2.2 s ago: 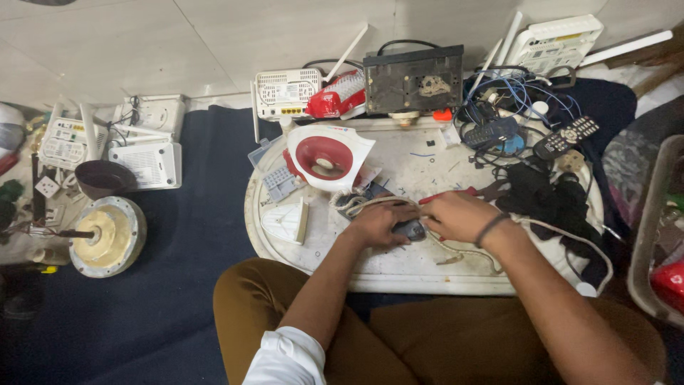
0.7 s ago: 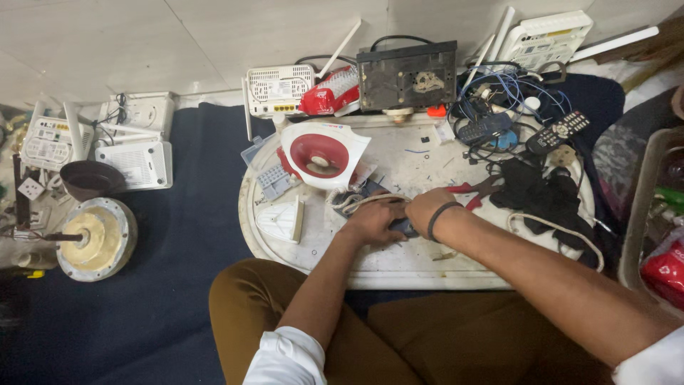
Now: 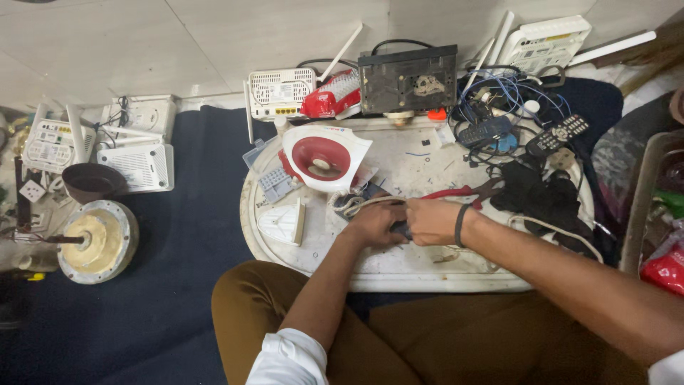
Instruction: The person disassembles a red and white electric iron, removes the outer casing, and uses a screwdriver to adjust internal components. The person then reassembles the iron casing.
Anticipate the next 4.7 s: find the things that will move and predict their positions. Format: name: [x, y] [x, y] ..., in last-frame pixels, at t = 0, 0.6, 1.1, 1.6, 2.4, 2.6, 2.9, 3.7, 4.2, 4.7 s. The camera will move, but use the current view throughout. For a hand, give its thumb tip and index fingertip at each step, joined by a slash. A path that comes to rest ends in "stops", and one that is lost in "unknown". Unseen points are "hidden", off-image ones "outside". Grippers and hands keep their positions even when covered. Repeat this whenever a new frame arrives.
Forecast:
right hand: [424, 230]/[434, 228] [427, 227]/[433, 215] [441, 226]/[442, 223] [421, 225]/[426, 228] [438, 224]/[439, 221] [428, 221]/[430, 223] [420, 223]/[427, 223] [429, 218]/[430, 218] [420, 227]/[428, 227] [414, 229]/[429, 220]

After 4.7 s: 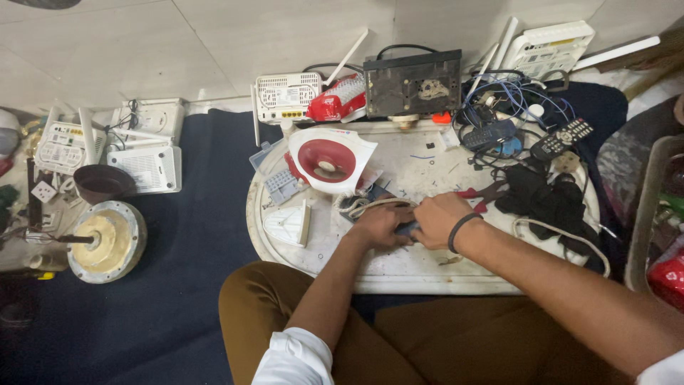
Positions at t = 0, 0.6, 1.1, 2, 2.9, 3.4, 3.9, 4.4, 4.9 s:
right hand: [418, 234]/[434, 225] [433, 226]/[437, 229] [427, 234]/[428, 232] [411, 245]/[415, 242] [425, 230]/[430, 231] [426, 228]/[430, 227] [432, 226]/[435, 228] [429, 229]/[437, 230] [439, 230]/[441, 228]

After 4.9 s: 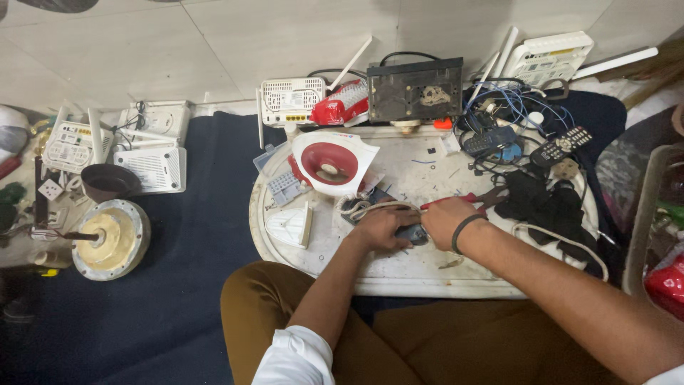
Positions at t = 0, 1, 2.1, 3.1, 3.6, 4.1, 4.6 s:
right hand: [439, 233]/[442, 231] [434, 228]/[438, 229] [430, 222]/[428, 221] [433, 229]/[440, 230] [444, 229]/[445, 226] [432, 226]/[434, 225] [422, 236]/[435, 230]

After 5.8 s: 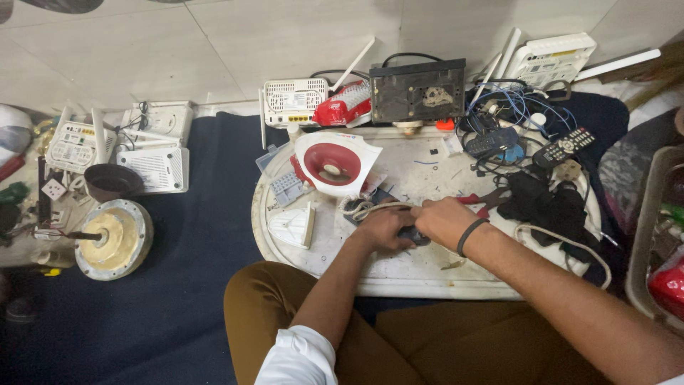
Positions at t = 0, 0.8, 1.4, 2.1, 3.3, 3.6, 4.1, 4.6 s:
right hand: [429, 225]/[427, 221] [435, 228]/[437, 226] [441, 234]/[428, 218] [441, 233]/[428, 219] [425, 229]/[416, 224] [418, 225]/[424, 222] [423, 232]/[414, 225] [426, 227]/[418, 219]

